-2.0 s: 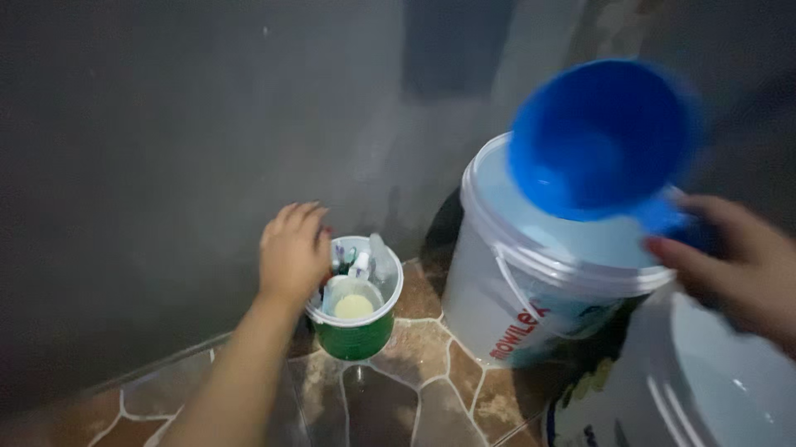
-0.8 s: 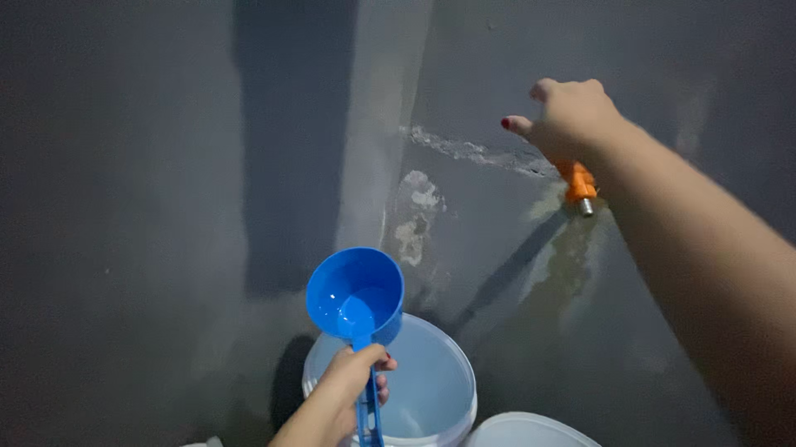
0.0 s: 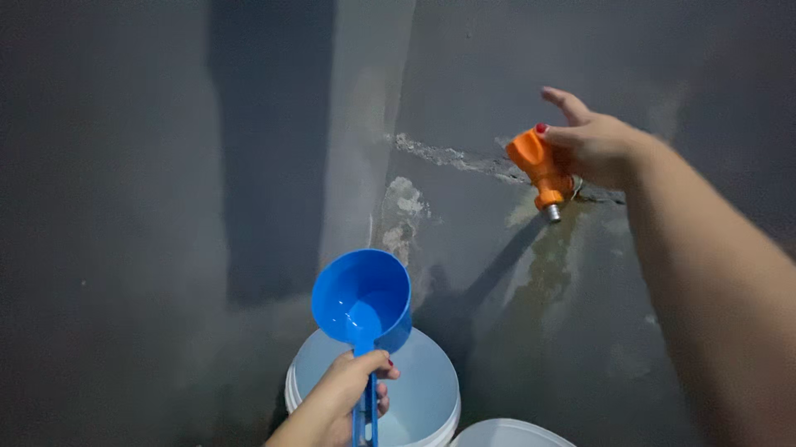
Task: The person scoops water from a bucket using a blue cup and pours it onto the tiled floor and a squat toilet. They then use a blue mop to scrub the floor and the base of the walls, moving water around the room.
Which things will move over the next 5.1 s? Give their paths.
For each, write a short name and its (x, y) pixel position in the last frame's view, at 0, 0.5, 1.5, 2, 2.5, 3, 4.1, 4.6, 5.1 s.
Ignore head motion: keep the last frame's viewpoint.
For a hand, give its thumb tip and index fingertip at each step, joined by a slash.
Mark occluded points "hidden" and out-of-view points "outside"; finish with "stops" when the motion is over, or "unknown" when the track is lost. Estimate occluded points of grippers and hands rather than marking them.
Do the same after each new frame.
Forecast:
blue plastic water scoop: (362, 302) (403, 325) outside outside outside (497, 420) (106, 442) hidden (148, 284)
orange plastic tap: (540, 168) (546, 187) stops
left hand: (388, 362)/(387, 365) (432, 380)/(434, 383) outside outside outside outside unknown
right hand: (542, 132)/(546, 94) (587, 194)/(603, 186) outside outside outside outside outside unknown

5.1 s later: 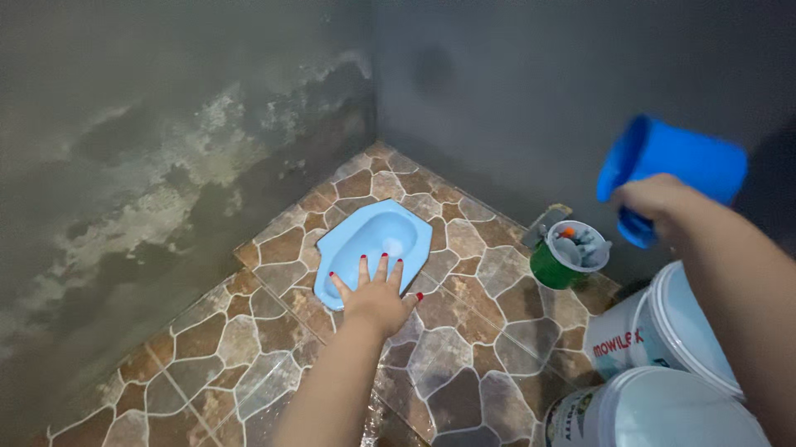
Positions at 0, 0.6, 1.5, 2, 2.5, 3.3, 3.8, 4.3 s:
blue plastic water scoop: (673, 165) (614, 86) outside (632, 442) (706, 429) (424, 140) (305, 10) (225, 50)
left hand: (416, 297)/(396, 261) (408, 292)/(388, 250) (589, 410)/(578, 366) (574, 397)/(564, 361) (550, 372)/(544, 322) (108, 127)/(85, 58) outside outside
right hand: (618, 200)/(632, 196) (588, 207)/(612, 168) outside outside outside (446, 138)/(444, 157) (303, 37)/(309, 39) (226, 68)/(236, 65)

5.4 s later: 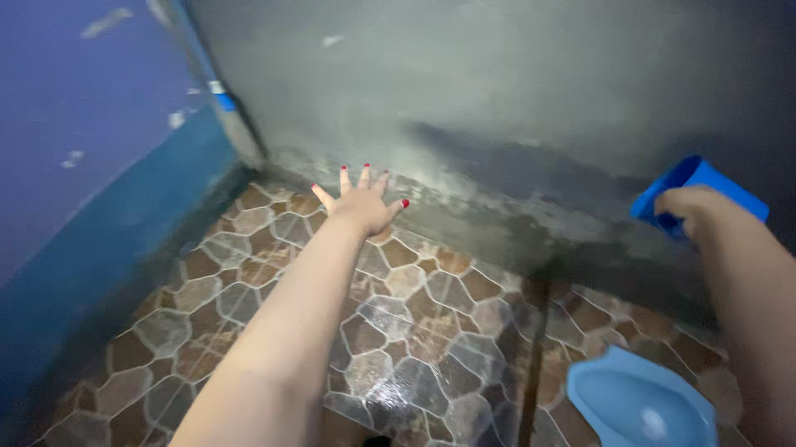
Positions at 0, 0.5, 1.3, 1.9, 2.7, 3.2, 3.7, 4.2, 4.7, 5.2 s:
blue plastic water scoop: (699, 191) outside (554, 132) outside outside outside outside outside outside outside
left hand: (404, 203)/(383, 172) (274, 201)/(253, 177) (366, 227)/(349, 199) (669, 406)/(666, 354) outside outside outside outside outside outside
right hand: (654, 203)/(673, 202) (493, 74)/(529, 34) (537, 202)/(560, 173) outside outside outside outside outside outside outside

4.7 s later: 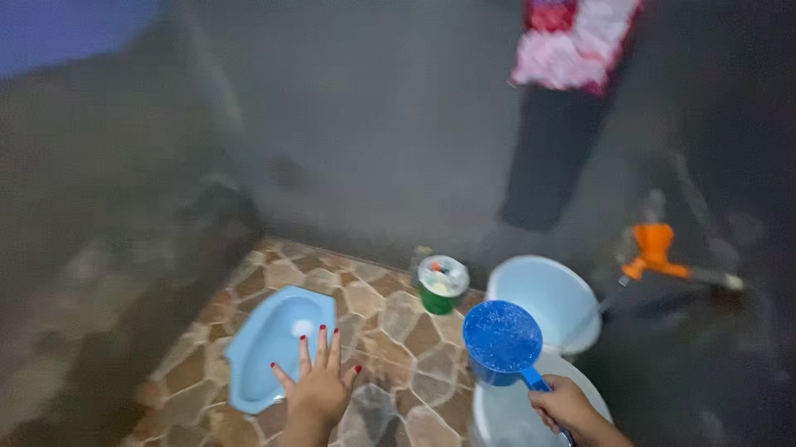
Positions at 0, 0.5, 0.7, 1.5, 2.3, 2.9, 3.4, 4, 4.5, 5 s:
blue plastic water scoop: (501, 341) (271, 318) (114, 386) hidden hidden hidden hidden hidden hidden hidden
left hand: (355, 370)/(334, 333) outside/(19, 427) outside unknown
right hand: (531, 398)/(536, 402) (322, 362)/(327, 363) (193, 419)/(204, 416) unknown

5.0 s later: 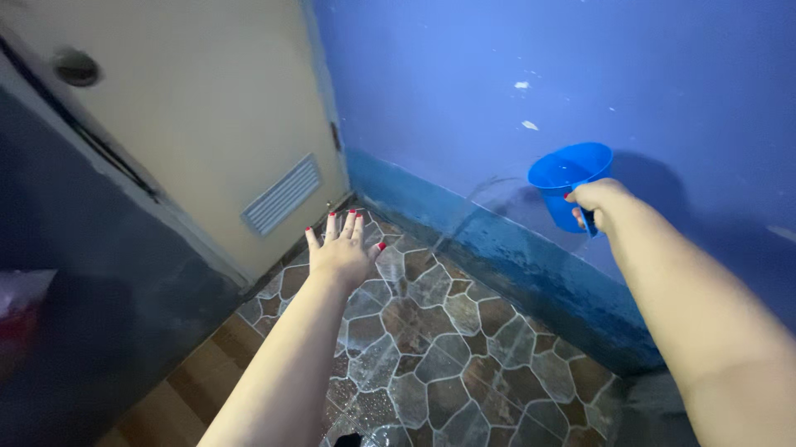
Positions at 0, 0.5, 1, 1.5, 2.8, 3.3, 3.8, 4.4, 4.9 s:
blue plastic water scoop: (571, 184) (535, 177) (451, 110) (408, 108) (409, 167) (571, 278) (671, 334) (188, 340) outside
left hand: (379, 245)/(356, 214) (316, 228)/(311, 199) (278, 178)/(272, 154) (237, 188)/(237, 165) (251, 278)/(247, 250) (424, 317)/(425, 279) (399, 362)/(406, 319) outside outside
right hand: (566, 198)/(571, 200) (532, 175)/(534, 176) (438, 122)/(445, 122) (399, 120)/(408, 120) (415, 199)/(422, 193) (584, 328)/(594, 304) (674, 384)/(685, 376) (207, 390)/(230, 349) outside

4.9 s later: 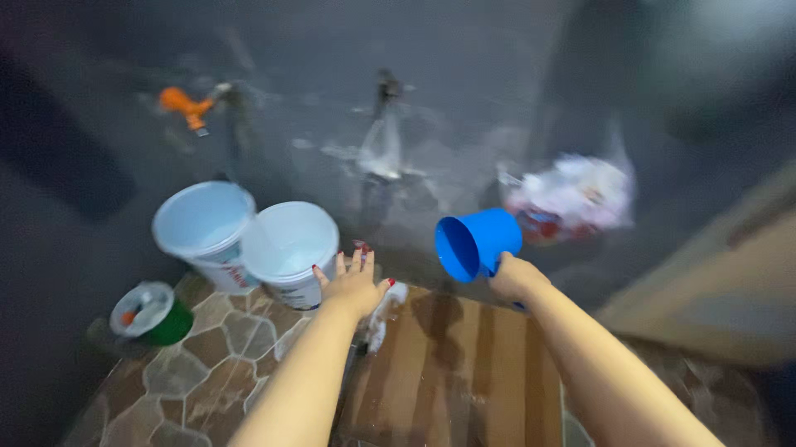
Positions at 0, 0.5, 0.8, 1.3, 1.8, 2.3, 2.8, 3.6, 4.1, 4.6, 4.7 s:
blue plastic water scoop: (478, 245) (333, 220) (288, 209) (281, 217) (288, 240) (291, 255) (280, 256) (298, 187) (477, 302) outside outside
left hand: (388, 283)/(369, 252) (273, 285)/(246, 265) (230, 269)/(203, 253) (260, 253)/(242, 247) (277, 250)/(265, 244) (279, 251)/(262, 246) (282, 250)/(262, 243) (272, 219)/(250, 196) (442, 302)/(429, 250) outside outside
right hand: (495, 278)/(505, 267) (353, 243)/(367, 232) (300, 228)/(321, 220) (299, 231)/(301, 225) (301, 252)/(304, 251) (306, 264)/(308, 258) (305, 262)/(309, 259) (311, 224)/(316, 226) (479, 363)/(480, 369) outside outside

